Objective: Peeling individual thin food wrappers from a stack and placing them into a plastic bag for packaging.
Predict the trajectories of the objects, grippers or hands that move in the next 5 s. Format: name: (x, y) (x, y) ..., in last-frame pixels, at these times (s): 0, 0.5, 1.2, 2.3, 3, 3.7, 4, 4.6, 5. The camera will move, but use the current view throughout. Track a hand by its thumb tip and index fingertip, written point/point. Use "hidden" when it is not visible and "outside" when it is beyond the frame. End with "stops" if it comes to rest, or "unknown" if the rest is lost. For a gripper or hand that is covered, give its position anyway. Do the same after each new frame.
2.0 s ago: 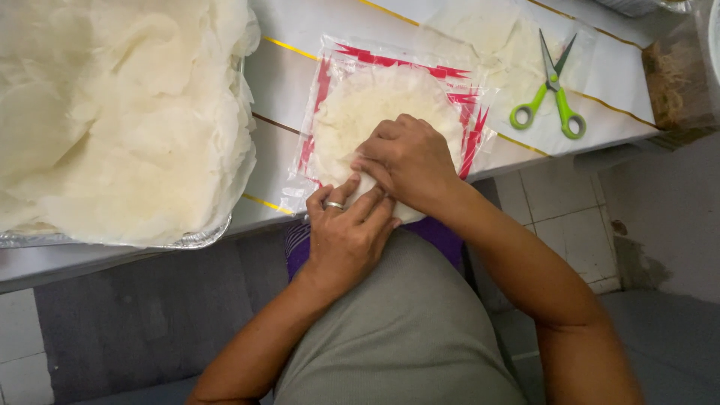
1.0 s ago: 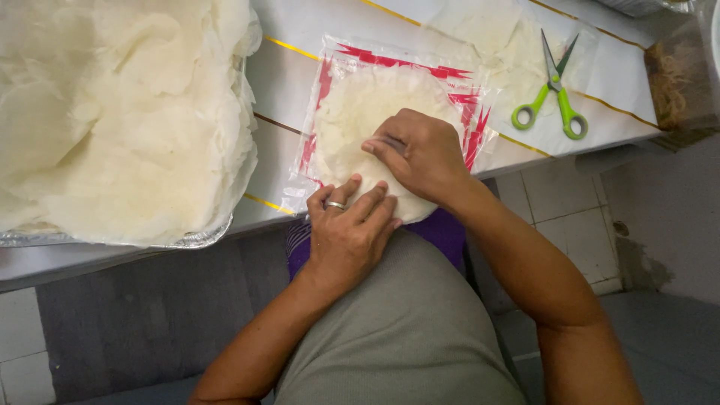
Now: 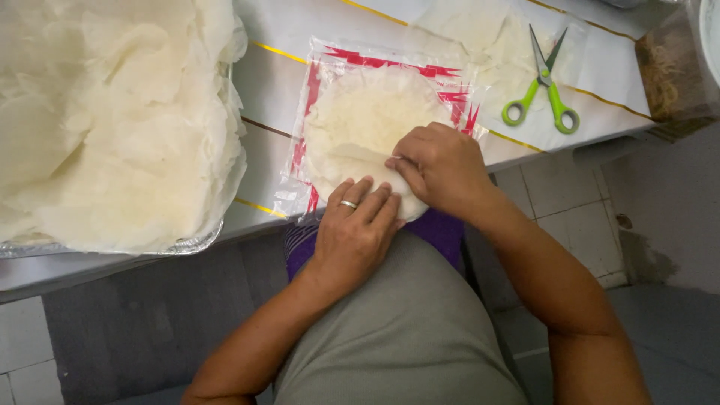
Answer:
thin translucent round wrapper: (369, 168) (370, 166) (385, 173) (377, 171) (376, 171) (372, 169) (369, 163) (369, 158) (368, 154)
right hand: (393, 163)/(400, 159) (396, 164)/(398, 150) (411, 184)/(413, 161) (398, 170)/(400, 159) (398, 161)/(400, 160) (392, 163)/(392, 152) (381, 153)/(387, 150) (386, 141)/(389, 137) (385, 136)/(390, 128)

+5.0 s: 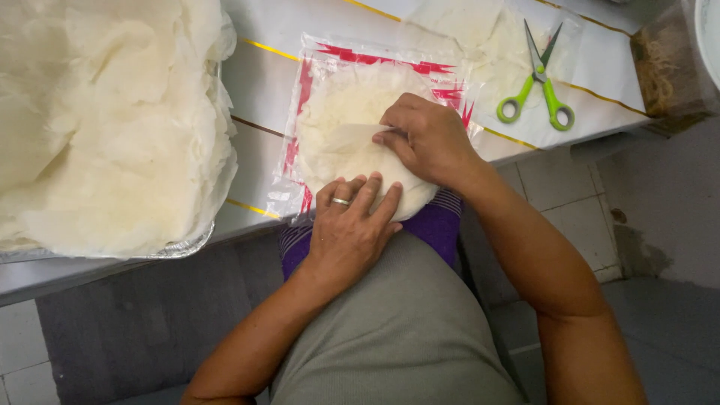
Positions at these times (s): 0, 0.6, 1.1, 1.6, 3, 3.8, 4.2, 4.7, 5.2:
thin translucent round wrapper: (363, 154) (363, 157) (363, 162) (362, 158) (361, 156) (373, 163) (386, 158) (392, 171) (400, 169)
left hand: (400, 220)/(399, 187) (399, 221)/(398, 187) (399, 221)/(399, 187) (399, 221)/(399, 187) (399, 223)/(398, 187) (390, 211)/(390, 177) (390, 159)/(392, 117) (404, 148)/(401, 135) (411, 143)/(403, 151)
right hand: (380, 135)/(385, 128) (380, 147)/(383, 136) (378, 150)/(383, 144) (381, 141)/(387, 137) (379, 140)/(389, 131) (404, 151)/(404, 137) (404, 146)/(401, 140) (405, 152)/(423, 105) (412, 150)/(436, 103)

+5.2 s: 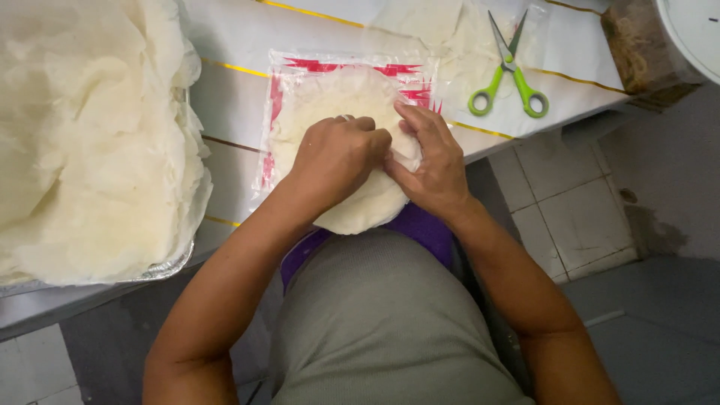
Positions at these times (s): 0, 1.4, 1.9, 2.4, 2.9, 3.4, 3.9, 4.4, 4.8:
thin translucent round wrapper: (369, 171) (363, 160) (359, 149) (360, 155) (364, 151) (358, 141) stops
left hand: (379, 145)/(371, 153) (373, 133)/(370, 134) (364, 116)/(357, 117) (377, 131)/(369, 105) (384, 117)/(376, 116) (364, 96)/(356, 99) (365, 91)/(330, 108) (373, 95)/(348, 111) (363, 89)/(322, 106)
right hand: (380, 151)/(395, 103) (371, 163)/(412, 91) (372, 162)/(414, 87) (371, 163)/(415, 88) (373, 162)/(414, 89) (373, 162)/(414, 89) (375, 161)/(409, 93) (378, 158)/(376, 141) (380, 159)/(377, 141)

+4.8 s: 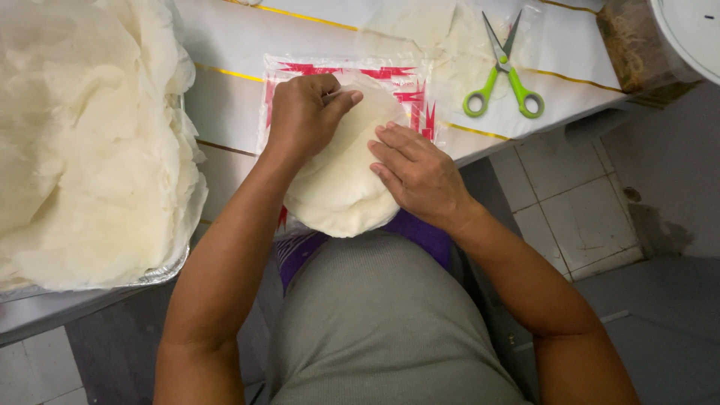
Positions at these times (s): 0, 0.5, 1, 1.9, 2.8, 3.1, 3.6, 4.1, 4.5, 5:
thin translucent round wrapper: (350, 139) (342, 147) (339, 140) (334, 131) (337, 137) (327, 139) stops
left hand: (357, 93)/(316, 110) (345, 121)/(336, 114) (352, 109)/(332, 104) (314, 148)/(310, 109) (326, 148)/(299, 138) (381, 207)/(380, 194) (389, 215)/(380, 177) (390, 215)/(387, 189) stops
right hand: (374, 162)/(370, 145) (348, 171)/(349, 158) (355, 169)/(350, 155) (350, 152)/(327, 68) (373, 161)/(383, 153) (375, 153)/(382, 149) (381, 147)/(384, 151) (376, 141)/(389, 143) (373, 133)/(380, 132) (362, 125)/(366, 122)

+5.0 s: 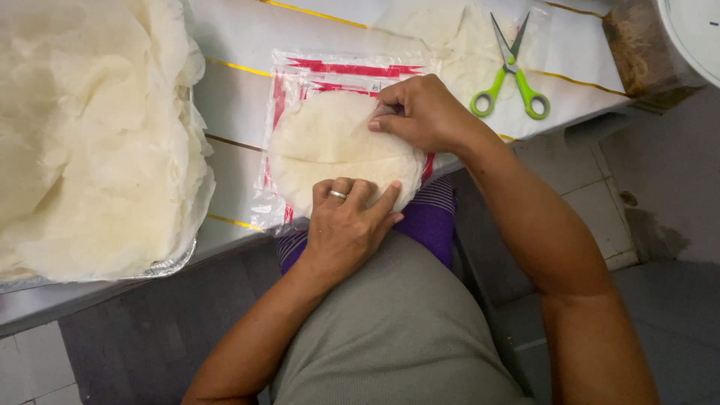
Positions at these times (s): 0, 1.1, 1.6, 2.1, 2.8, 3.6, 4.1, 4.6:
left hand: (398, 213)/(398, 189) (401, 211)/(401, 179) (388, 219)/(393, 191) (393, 219)/(393, 196) (391, 218)/(392, 196) (388, 227)/(372, 195) (356, 201)/(346, 186) (356, 203)/(346, 188)
right hand: (374, 124)/(378, 121) (378, 134)/(386, 131) (375, 158)/(388, 153) (376, 141)/(386, 138) (338, 128)/(337, 113) (338, 134)/(336, 118) (325, 133)/(333, 113) (320, 133)/(329, 104)

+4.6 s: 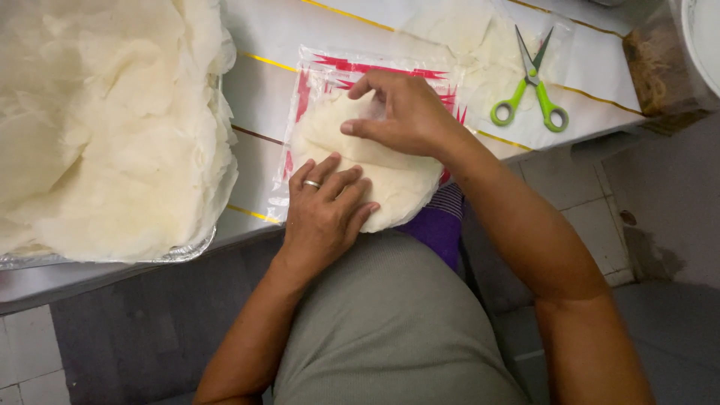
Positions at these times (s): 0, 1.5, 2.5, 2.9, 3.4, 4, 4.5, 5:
left hand: (375, 202)/(366, 186) (378, 204)/(368, 185) (356, 186)/(342, 171) (360, 186)/(348, 167) (359, 185)/(347, 167) (358, 186)/(347, 169) (356, 188)/(339, 176) (357, 188)/(341, 174)
right hand: (345, 130)/(355, 102) (378, 108)/(381, 107) (354, 114)/(374, 115) (355, 113)/(362, 110) (370, 110)/(378, 111) (364, 120)/(368, 104) (353, 102)/(383, 111) (369, 97)/(394, 114)

